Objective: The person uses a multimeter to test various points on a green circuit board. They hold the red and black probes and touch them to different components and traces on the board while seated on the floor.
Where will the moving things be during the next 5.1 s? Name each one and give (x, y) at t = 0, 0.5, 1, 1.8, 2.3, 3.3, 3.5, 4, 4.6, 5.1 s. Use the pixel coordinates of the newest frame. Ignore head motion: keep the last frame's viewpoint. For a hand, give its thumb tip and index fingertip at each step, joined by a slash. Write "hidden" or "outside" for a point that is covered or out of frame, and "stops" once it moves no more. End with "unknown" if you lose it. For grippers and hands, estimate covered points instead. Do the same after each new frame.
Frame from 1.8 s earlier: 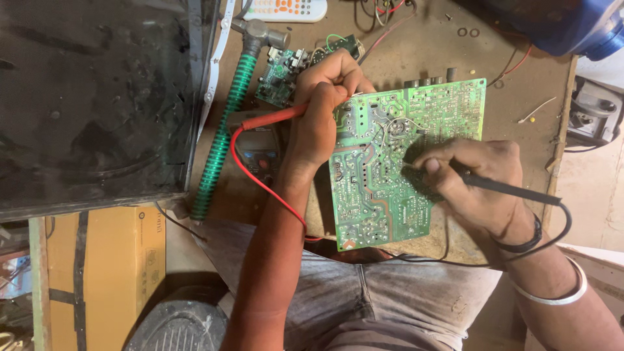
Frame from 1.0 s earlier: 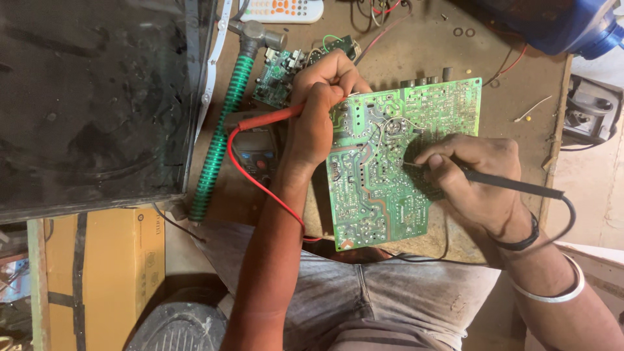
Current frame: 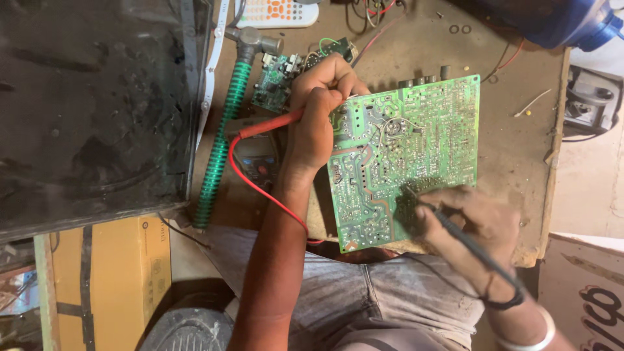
black multimeter probe: (460, 237) (471, 244) (460, 248) (455, 239) (453, 238) (453, 236) (452, 236) (450, 237) (449, 237) (441, 245)
right hand: (419, 210)/(428, 195) (430, 206)/(438, 194) (417, 207)/(423, 196) (412, 201)/(414, 188) (410, 196)/(413, 195) (411, 196)/(415, 186) (411, 196)/(416, 187) (408, 198)/(412, 190) (407, 199)/(411, 189) (404, 202)/(408, 192)

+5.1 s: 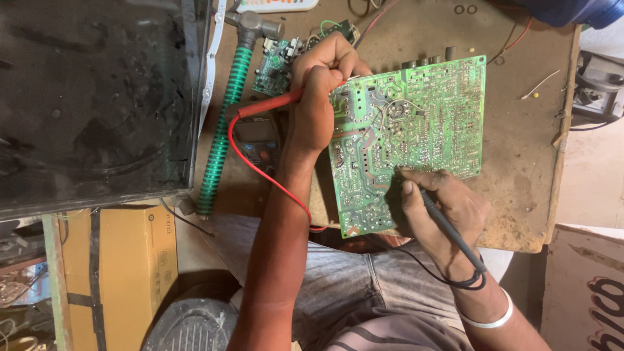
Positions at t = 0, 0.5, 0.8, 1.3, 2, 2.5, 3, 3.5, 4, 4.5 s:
large green circuit board: (405, 145) (404, 146) (404, 149) (404, 152) (411, 151) (382, 158) (353, 136) (385, 160) (392, 156) (393, 162)
red multimeter probe: (283, 100) (282, 101) (282, 104) (283, 105) (285, 103) (270, 110) (282, 92) (270, 111) (278, 108) (276, 113)
black multimeter probe: (444, 224) (441, 226) (441, 227) (448, 227) (509, 221) (470, 223) (483, 227) (466, 227) (448, 224) (455, 220)
left hand: (335, 73)/(339, 80) (335, 76)/(341, 82) (335, 78)/(343, 84) (335, 77)/(338, 85) (339, 77)/(346, 84) (319, 84)/(332, 90) (288, 81)/(292, 82) (322, 88)/(334, 89) (328, 89)/(340, 89) (330, 90)/(341, 92)
right hand: (406, 182)/(411, 172) (407, 184)/(408, 172) (407, 185)/(410, 174) (413, 185)/(416, 177) (467, 177)/(463, 174) (450, 183)/(449, 180) (458, 194)/(462, 185) (438, 186)/(436, 182) (428, 189)/(428, 176) (422, 189)/(424, 182)

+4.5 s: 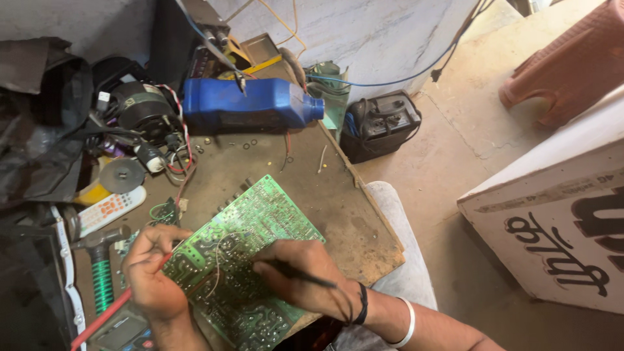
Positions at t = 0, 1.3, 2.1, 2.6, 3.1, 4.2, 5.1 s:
large green circuit board: (244, 263) (239, 260) (234, 262) (212, 272) outside (199, 267) (228, 279)
red multimeter probe: (115, 306) (119, 296) (118, 300) (106, 317) hidden (147, 320) (140, 349)
black multimeter probe: (297, 274) (317, 239) (301, 234) (265, 258) outside (317, 236) (340, 254)
left hand: (152, 258)/(167, 249) (151, 250)/(164, 248) (151, 251)/(164, 249) (92, 274)/(137, 251) outside (122, 284)/(157, 229) outside/(136, 245)
right hand: (258, 273)/(259, 266) (273, 234)/(272, 226) (264, 232)/(262, 222) (235, 256)/(227, 241) outside (280, 231)/(286, 223) (296, 259)/(304, 252)

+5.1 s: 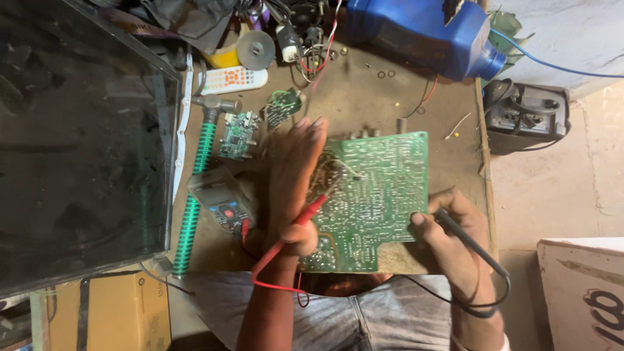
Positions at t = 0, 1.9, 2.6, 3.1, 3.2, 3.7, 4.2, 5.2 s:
large green circuit board: (365, 200) (150, 322) (269, 273) (390, 236) (389, 233) (386, 225) (394, 230) (394, 228)
red multimeter probe: (300, 219) hidden (222, 350) (342, 254) (348, 255) (350, 233) (361, 239) (369, 234)
black multimeter probe: (466, 239) hidden (323, 304) (440, 253) (443, 257) (441, 231) (450, 232) (446, 234)
left hand: (288, 236)/(319, 123) (131, 343)/(114, 302) (220, 272)/(219, 230) (377, 200)/(373, 166) (380, 196)/(372, 162) (391, 207)/(369, 153) (410, 215)/(381, 128) (423, 220)/(385, 136)
right hand: (414, 216)/(423, 214) outside (292, 293)/(293, 280) (422, 230)/(438, 228) (417, 234)/(434, 228) (420, 210)/(426, 202) (425, 207)/(432, 201) (424, 209)/(431, 203)

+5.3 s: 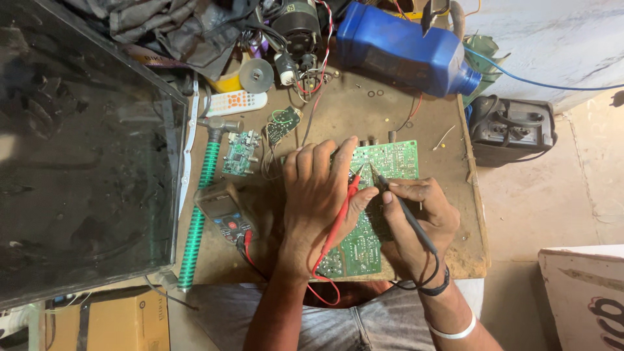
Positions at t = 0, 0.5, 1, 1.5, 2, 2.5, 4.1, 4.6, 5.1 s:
large green circuit board: (360, 207) (361, 203) (355, 204) (308, 159) (366, 167) (349, 170) (365, 184) stops
red multimeter probe: (342, 213) (343, 209) (338, 213) (287, 173) (349, 177) (333, 180) hidden hidden hidden
black multimeter probe: (407, 213) (406, 212) (402, 219) (392, 212) (440, 211) (450, 223) (402, 211) (378, 192) (416, 221)
left hand: (380, 191)/(350, 135) (378, 187)/(346, 136) (362, 182)/(343, 140) (302, 166)/(279, 130) (373, 171)/(356, 125) (339, 170)/(331, 123) unknown
right hand: (388, 192)/(394, 186) (388, 193)/(392, 187) (380, 200)/(387, 192) (372, 201)/(377, 194) (424, 193)/(431, 187) (427, 199)/(430, 177) (385, 213)/(386, 198) (383, 218)/(376, 207) (406, 230)/(401, 219)

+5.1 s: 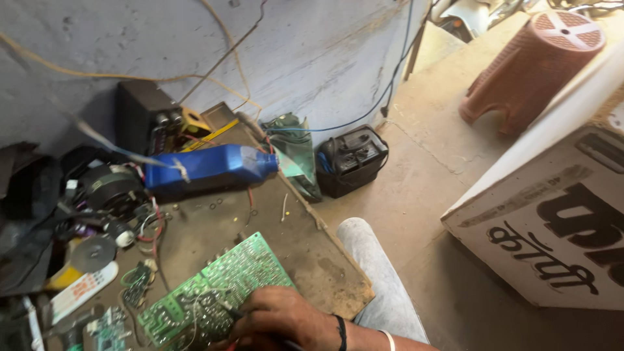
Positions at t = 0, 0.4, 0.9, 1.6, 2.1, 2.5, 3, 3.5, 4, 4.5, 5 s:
red multimeter probe: hidden (232, 343) (234, 344) outside outside outside outside outside stops
black multimeter probe: (253, 325) (275, 323) (274, 324) (270, 331) (260, 320) (260, 307) (261, 306) (269, 308) (268, 306) (267, 306) (275, 304)
right hand: (249, 340)/(238, 335) (251, 319)/(244, 319) (251, 319)/(248, 319) (242, 328)/(233, 320) (253, 321)/(233, 295) (247, 307)/(249, 295) (250, 303)/(250, 297) (252, 302)/(254, 297) (253, 299)/(255, 295) stops

